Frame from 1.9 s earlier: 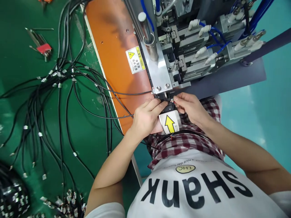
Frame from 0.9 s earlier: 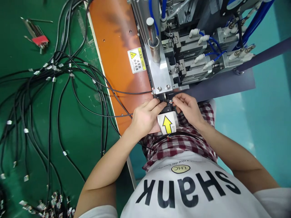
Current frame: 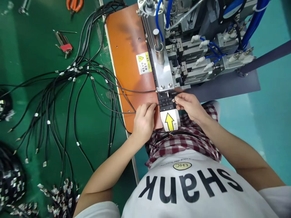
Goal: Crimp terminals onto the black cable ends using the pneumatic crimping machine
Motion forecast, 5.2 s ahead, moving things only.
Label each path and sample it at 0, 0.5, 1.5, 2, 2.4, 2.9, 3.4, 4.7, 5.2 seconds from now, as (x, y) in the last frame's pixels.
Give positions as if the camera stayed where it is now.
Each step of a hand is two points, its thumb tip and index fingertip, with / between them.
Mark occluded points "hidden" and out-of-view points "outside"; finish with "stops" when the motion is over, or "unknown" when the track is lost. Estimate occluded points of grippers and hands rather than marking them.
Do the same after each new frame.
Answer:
black cable: (114, 111) (116, 105) (123, 90) stops
black cable: hidden hidden (120, 104) (125, 105) (127, 101) (127, 102) (127, 102) (128, 98) (129, 86)
left hand: (154, 113)/(158, 104) (148, 120)/(154, 106) (151, 121)/(156, 115) (160, 129)/(162, 127) (171, 124)/(174, 123) (173, 124)/(173, 124) (176, 123)/(175, 122) (169, 117)/(170, 114) (163, 104)/(169, 102)
right hand: (172, 98)/(176, 102) (182, 95)/(178, 100) (202, 111)/(200, 110) (176, 130)/(173, 127) (178, 124)/(177, 121) (176, 121)/(176, 120) (180, 120)/(178, 117) (176, 111)/(178, 113) (174, 99)/(176, 102)

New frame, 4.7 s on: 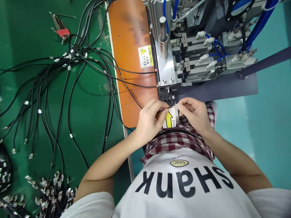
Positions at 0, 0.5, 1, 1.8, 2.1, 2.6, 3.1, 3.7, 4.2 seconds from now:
black cable: (127, 88) (128, 76) (130, 75) (130, 75) (130, 75) (128, 75) (128, 76) (123, 69) (114, 73)
left hand: (169, 111)/(170, 109) (164, 98)/(169, 97) (163, 98)/(170, 96) (162, 99)/(170, 97) (162, 99)/(170, 97) (162, 99)/(170, 96) (162, 99)/(170, 96) (161, 99)/(170, 95) (158, 99)/(171, 96)
right hand: (177, 106)/(178, 108) (175, 94)/(176, 97) (175, 94)/(177, 96) (177, 94)/(177, 97) (178, 95)/(178, 97) (178, 93)/(177, 94) (178, 90)/(176, 93) (176, 92)/(175, 95) (174, 93)/(174, 99)

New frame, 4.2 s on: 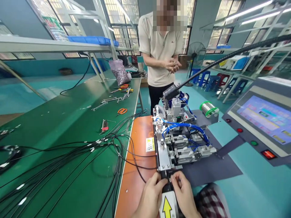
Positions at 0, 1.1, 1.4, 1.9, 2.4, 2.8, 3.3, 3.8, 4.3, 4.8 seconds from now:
black cable: (135, 162) (137, 161) (135, 157) (136, 157) stops
left hand: (161, 184)/(170, 180) (166, 184)/(171, 184) (167, 187)/(168, 183) unknown

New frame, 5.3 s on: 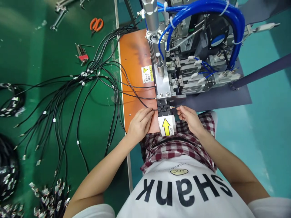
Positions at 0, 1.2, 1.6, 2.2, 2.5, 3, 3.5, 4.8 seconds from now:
black cable: (132, 89) (133, 80) stops
black cable: hidden hidden hidden (125, 105) (125, 112) (121, 119) stops
left hand: (151, 120)/(156, 112) (145, 154)/(151, 150) (138, 145)/(139, 144) (162, 130)/(164, 122) (160, 128)/(164, 127) (160, 131)/(166, 124) (165, 132)/(167, 124) (163, 125)/(161, 123)
right hand: (181, 106)/(177, 110) (190, 120)/(187, 119) (196, 119)/(194, 118) (167, 129)/(164, 126) (176, 130)/(172, 128) (171, 130)/(166, 131) (167, 127)/(167, 129) (165, 125)/(165, 128)

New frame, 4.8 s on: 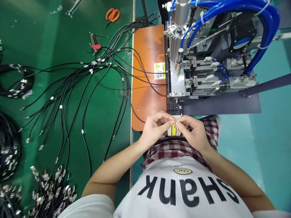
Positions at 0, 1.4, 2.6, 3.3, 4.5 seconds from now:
left hand: (177, 124)/(175, 121) (178, 123)/(176, 122) (182, 121)/(179, 120) (179, 122)/(176, 120) (182, 122)/(178, 123)
right hand: (177, 123)/(176, 127) (179, 122)/(178, 123) (182, 122)/(181, 123) (179, 124)/(179, 126) (181, 124)/(180, 121)

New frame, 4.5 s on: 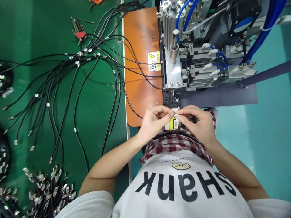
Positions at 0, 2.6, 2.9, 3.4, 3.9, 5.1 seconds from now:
black cable: (129, 105) (123, 102) (128, 90) (133, 86) (134, 85) (135, 85)
left hand: (178, 115)/(174, 116) (160, 118)/(166, 111) (163, 105)/(170, 102) (165, 100)/(172, 97) stops
right hand: (178, 117)/(176, 114) (178, 110)/(179, 110) (181, 99)/(181, 101) (180, 95)/(180, 98) stops

